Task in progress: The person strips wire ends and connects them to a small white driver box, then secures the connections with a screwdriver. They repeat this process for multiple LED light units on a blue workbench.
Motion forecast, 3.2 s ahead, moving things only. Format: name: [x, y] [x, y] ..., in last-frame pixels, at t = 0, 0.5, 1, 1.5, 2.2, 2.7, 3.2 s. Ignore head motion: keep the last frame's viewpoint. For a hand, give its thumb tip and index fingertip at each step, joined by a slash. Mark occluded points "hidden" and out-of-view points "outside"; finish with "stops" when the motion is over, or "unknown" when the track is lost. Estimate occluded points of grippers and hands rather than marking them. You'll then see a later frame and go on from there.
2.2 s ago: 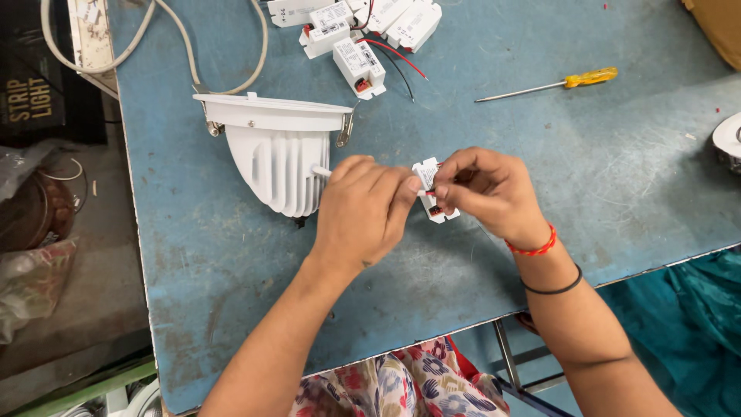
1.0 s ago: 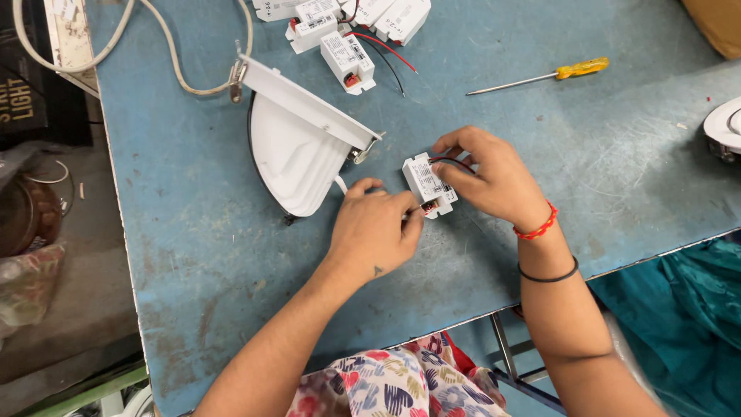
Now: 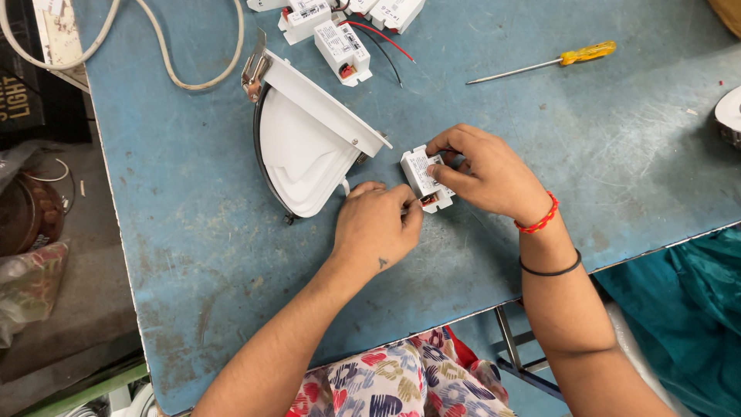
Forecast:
white finned downlight with cable and spring clips: [313, 137] [310, 136] [307, 137] [305, 137] [298, 141] [300, 137] [293, 138]
right hand: [433, 171]/[432, 152] [433, 173]/[432, 153] [433, 174]/[434, 157] [430, 183]/[437, 160] [430, 186]/[436, 165] [428, 193]/[432, 166] [432, 192]/[431, 159]

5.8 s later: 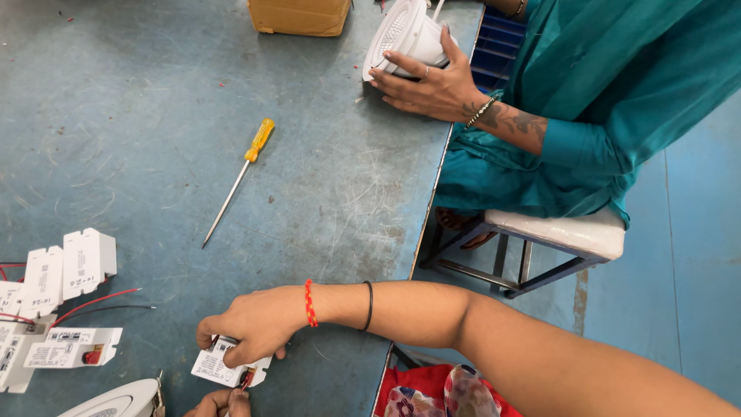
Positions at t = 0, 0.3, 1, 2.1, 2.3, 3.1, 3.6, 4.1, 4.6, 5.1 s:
white finned downlight with cable and spring clips: [116, 404] outside outside outside outside outside outside outside outside outside
small white driver box with red and black wires: [229, 364] [193, 373] [226, 358] [226, 358] [226, 358] [221, 366] [211, 368] stops
yellow-handled screwdriver: [243, 171] [243, 171] [243, 171] [307, 258] [295, 288] [292, 288] [274, 294] [265, 294] stops
left hand: [238, 392]/[236, 398] [249, 363]/[247, 368] [236, 396]/[231, 404] [229, 387]/[227, 391] [231, 386]/[231, 391] [223, 398]/[224, 403] [179, 409]/[182, 412] outside/[173, 415] [180, 415]/[191, 416] outside
right hand: [232, 359]/[209, 347] [197, 393]/[170, 381] [231, 232]/[216, 217] [287, 243]/[294, 232] [256, 269]/[267, 275] [191, 367]/[202, 342] [188, 351]/[172, 349] [193, 393]/[189, 388] outside/[160, 403] outside/[178, 409]

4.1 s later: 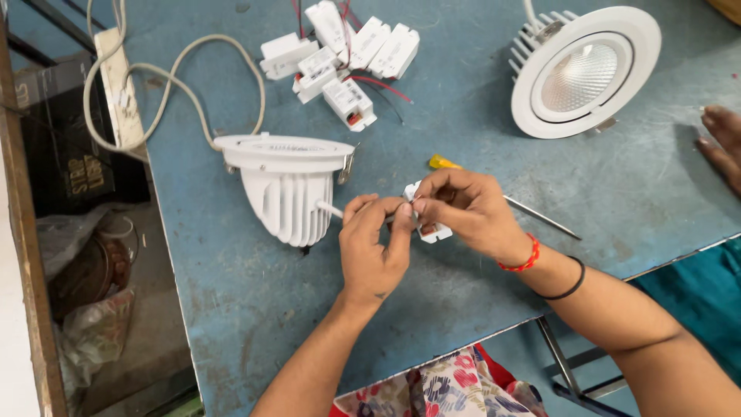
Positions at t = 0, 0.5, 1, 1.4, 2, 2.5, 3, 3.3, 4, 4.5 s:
white finned downlight with cable and spring clips: [286, 183] [284, 165] [291, 163] [290, 165] [283, 181] [280, 183] [269, 185] [285, 167] [300, 167] [306, 166]
round white downlight with reflector and short cable: [584, 72] [584, 72] [584, 72] [584, 72] [584, 72] [584, 72] [584, 72] [584, 72] [596, 68] [574, 109]
left hand: [406, 208]/[408, 210] [354, 212]/[356, 219] [359, 213]/[359, 218] [374, 214]/[373, 221] [410, 216]/[407, 220] [398, 217]/[397, 221] [402, 215]/[396, 219] [397, 217]/[395, 220] [389, 216]/[389, 219] [398, 222]/[395, 226]
right hand: [421, 208]/[416, 202] [425, 217]/[420, 195] [418, 221]/[419, 209] [407, 213]/[411, 221] [419, 212]/[422, 215] [410, 222]/[419, 212] [412, 205]/[416, 220] [446, 203]/[443, 201] [526, 85]/outside [449, 199]/[456, 146]

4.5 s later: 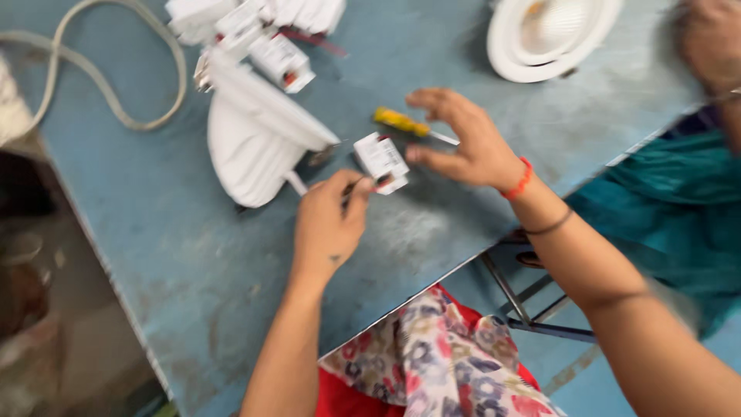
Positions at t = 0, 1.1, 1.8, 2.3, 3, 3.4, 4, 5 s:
white finned downlight with cable and spring clips: [261, 133] [272, 142] [271, 139] [270, 140] [272, 142] [273, 141] [271, 141] [243, 146]
small white driver box with red and black wires: [381, 162] [392, 175] [394, 175] [395, 176] [394, 178] [393, 180] [391, 183] [372, 182]
yellow-handled screwdriver: [428, 132] [428, 132] [428, 132] [428, 132] [428, 132] [428, 132] [428, 132] [438, 175]
left hand: [369, 183]/[365, 188] [379, 197]/[373, 197] [381, 198]/[375, 199] [382, 198]/[377, 199] [385, 201]/[376, 193] [384, 203]/[376, 196] [383, 206]/[376, 200] [365, 214]/[366, 208]
right hand: [416, 155]/[416, 99] [400, 203]/[381, 154] [402, 203]/[383, 153] [403, 203]/[384, 154] [402, 204]/[383, 159] [401, 204]/[382, 159] [406, 132]/[403, 92] [405, 207]/[378, 160]

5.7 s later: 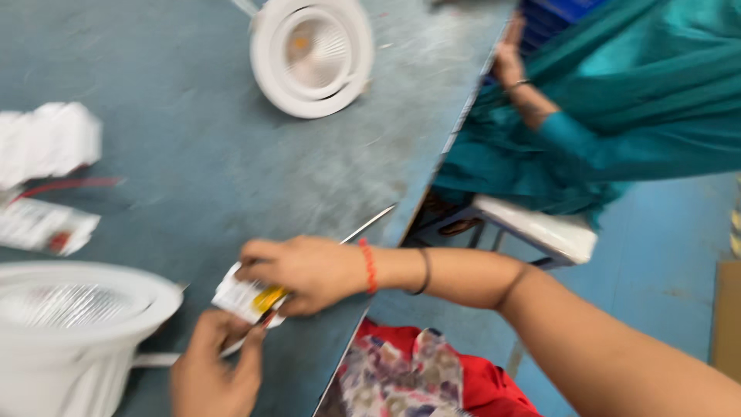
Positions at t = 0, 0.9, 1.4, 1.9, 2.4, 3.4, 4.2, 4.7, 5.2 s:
white finned downlight with cable and spring clips: [72, 336] [99, 324] [103, 322] [107, 323] [108, 324] [103, 331] [61, 337] [9, 351] [25, 347]
small white driver box with red and black wires: [247, 295] [246, 310] [246, 310] [246, 310] [246, 308] [242, 301] [244, 293] stops
yellow-handled screwdriver: [318, 259] [335, 268] [325, 275] [325, 272] [323, 278] [271, 312] [289, 301] [329, 288] [282, 159]
left hand: [262, 325]/[248, 321] [267, 326]/[251, 322] [267, 327]/[252, 323] [268, 326]/[252, 322] [268, 325]/[252, 321] [268, 324]/[247, 319] [252, 326]/[241, 341] outside/[159, 381] [208, 362]/[204, 361]
right hand: [284, 311]/[240, 276] [440, 205]/[424, 235] [406, 224]/[394, 246] [393, 224]/[382, 243] [379, 242]/[370, 252] [305, 288]/[310, 298] [319, 273]/[316, 281] [317, 294]/[323, 290] [259, 267]/[239, 256]

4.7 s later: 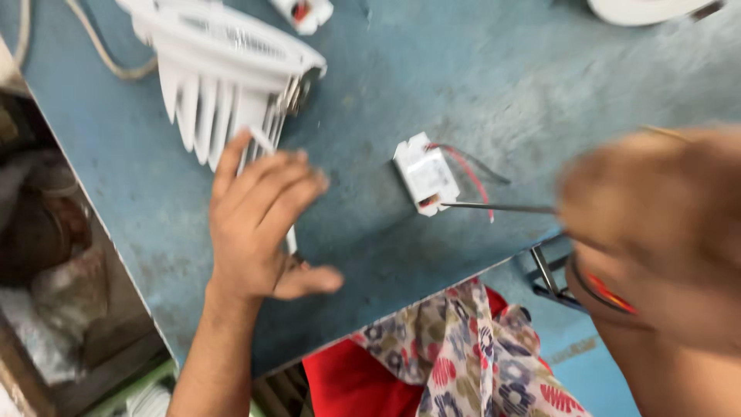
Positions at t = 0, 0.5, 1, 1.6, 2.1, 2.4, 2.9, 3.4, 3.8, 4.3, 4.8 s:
white finned downlight with cable and spring clips: [226, 72] [236, 76] [256, 83] [248, 86] [264, 104] [290, 112] [282, 102] [285, 101] [280, 103] [288, 101] [268, 97]
small white driver box with red and black wires: [426, 174] [426, 174] [426, 174] [426, 174] [426, 174] [426, 174] [422, 157] [429, 110] stops
yellow-handled screwdriver: [521, 208] [528, 25] [535, 19] stops
left hand: [345, 284]/[313, 188] [372, 202]/[345, 194] [368, 199]/[357, 161] [372, 192]/[363, 179] [374, 191]/[375, 183] [398, 194]/[393, 196] [395, 194]/[394, 194] [395, 190]/[393, 191] [386, 182]/[391, 184] [393, 187]/[396, 192] [398, 207]/[394, 206]
right hand: [653, 226]/[626, 221] [451, 137]/[447, 112] [378, 208]/[373, 199] [403, 197]/[399, 188] [398, 193]/[401, 186] [416, 190]/[414, 186] [432, 199]/[421, 146] [409, 181]/[401, 174] [411, 177]/[404, 178] [424, 192]/[421, 166] [424, 186]/[425, 185]

